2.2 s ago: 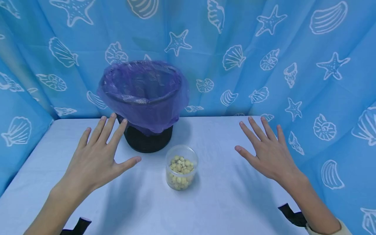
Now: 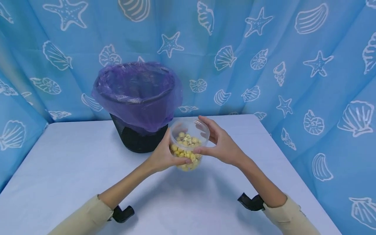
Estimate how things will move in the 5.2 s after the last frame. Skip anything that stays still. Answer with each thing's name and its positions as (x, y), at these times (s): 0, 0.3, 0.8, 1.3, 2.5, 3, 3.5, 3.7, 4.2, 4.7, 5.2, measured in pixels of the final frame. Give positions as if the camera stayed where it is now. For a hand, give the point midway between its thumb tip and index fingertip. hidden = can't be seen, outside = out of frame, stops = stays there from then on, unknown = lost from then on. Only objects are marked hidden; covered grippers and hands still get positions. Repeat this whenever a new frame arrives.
clear plastic jar: (187, 148) (190, 142) (191, 141) (192, 149) (196, 149) (191, 144) (191, 137) (191, 139) (192, 150) (189, 143) (192, 140)
clear plastic lid: (190, 133) (194, 128) (195, 129) (197, 135) (204, 131) (196, 130) (194, 126) (195, 127) (198, 137) (193, 127) (197, 128)
yellow popcorn: (186, 152) (188, 145) (189, 144) (190, 153) (194, 155) (189, 150) (188, 141) (188, 142) (190, 156) (188, 149) (188, 143)
left hand: (189, 140) (193, 135) (194, 135) (196, 140) (202, 138) (196, 135) (194, 131) (194, 133) (195, 142) (193, 134) (195, 134)
right hand: (199, 132) (201, 128) (199, 128) (200, 133) (206, 128) (207, 126) (200, 127) (200, 128) (202, 135) (207, 128) (202, 127)

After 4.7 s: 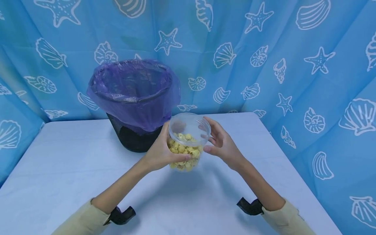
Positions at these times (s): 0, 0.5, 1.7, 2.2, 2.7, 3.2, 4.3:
clear plastic jar: (186, 146) (189, 142) (189, 142) (189, 154) (189, 143) (188, 153) (187, 144)
clear plastic lid: (190, 129) (194, 130) (193, 131) (194, 139) (194, 131) (193, 138) (192, 132)
yellow popcorn: (184, 152) (185, 146) (185, 146) (186, 160) (186, 148) (185, 158) (183, 148)
left hand: (189, 137) (192, 136) (191, 137) (190, 146) (191, 137) (189, 145) (190, 138)
right hand: (204, 131) (199, 130) (199, 130) (202, 136) (199, 131) (199, 136) (197, 130)

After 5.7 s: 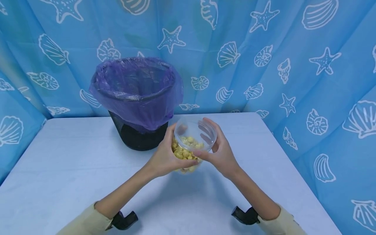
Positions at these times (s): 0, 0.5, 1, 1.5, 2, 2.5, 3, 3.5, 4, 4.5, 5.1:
clear plastic jar: (190, 147) (184, 153) (167, 150) (154, 149) (148, 146) (138, 146) (121, 144) (111, 141) (102, 140) (86, 118) (91, 60)
clear plastic lid: (196, 134) (210, 127) (212, 138) (208, 158) (209, 160) stops
yellow popcorn: (187, 152) (182, 158) (165, 155) (152, 155) (146, 152) (138, 152) (120, 150) (111, 147) (103, 146) (85, 124) (85, 68)
left hand: (192, 141) (186, 147) (169, 145) (158, 144) (151, 142) (142, 141) (125, 139) (116, 136) (108, 135) (90, 114) (94, 64)
right hand: (202, 133) (214, 127) (216, 136) (213, 150) (213, 154) (214, 160) (214, 156) (206, 119) (190, 86) (175, 73) (174, 75)

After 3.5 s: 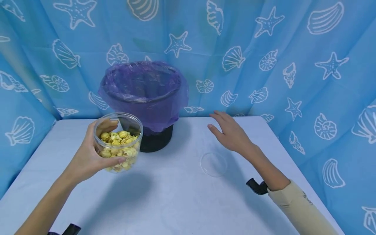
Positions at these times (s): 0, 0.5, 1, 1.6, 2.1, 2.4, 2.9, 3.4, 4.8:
clear plastic jar: (119, 142) (110, 140) (95, 118) (102, 63) (113, 59) (115, 59) (121, 65) (125, 66) (128, 68)
yellow popcorn: (119, 148) (110, 146) (94, 124) (96, 71) (112, 66) (119, 69) (126, 75) (131, 79) (134, 78)
left hand: (123, 137) (116, 135) (100, 114) (104, 66) (122, 61) (128, 63) (135, 69) (139, 75) (141, 77)
right hand: (211, 121) (195, 89) (181, 76) stops

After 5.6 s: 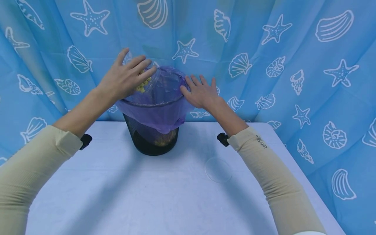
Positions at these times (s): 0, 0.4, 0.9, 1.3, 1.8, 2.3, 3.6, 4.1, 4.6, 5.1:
clear plastic jar: (139, 72) (138, 72) (134, 71) (131, 71) (131, 71) (136, 70) (143, 71) (129, 68) (99, 59) (73, 115)
yellow popcorn: (143, 84) (143, 82) (140, 81) (140, 84) (137, 79) (142, 85) (162, 139) stops
left hand: (149, 81) (149, 79) (146, 78) (144, 80) (143, 79) (145, 80) (149, 80) (143, 75) (103, 62) (78, 106)

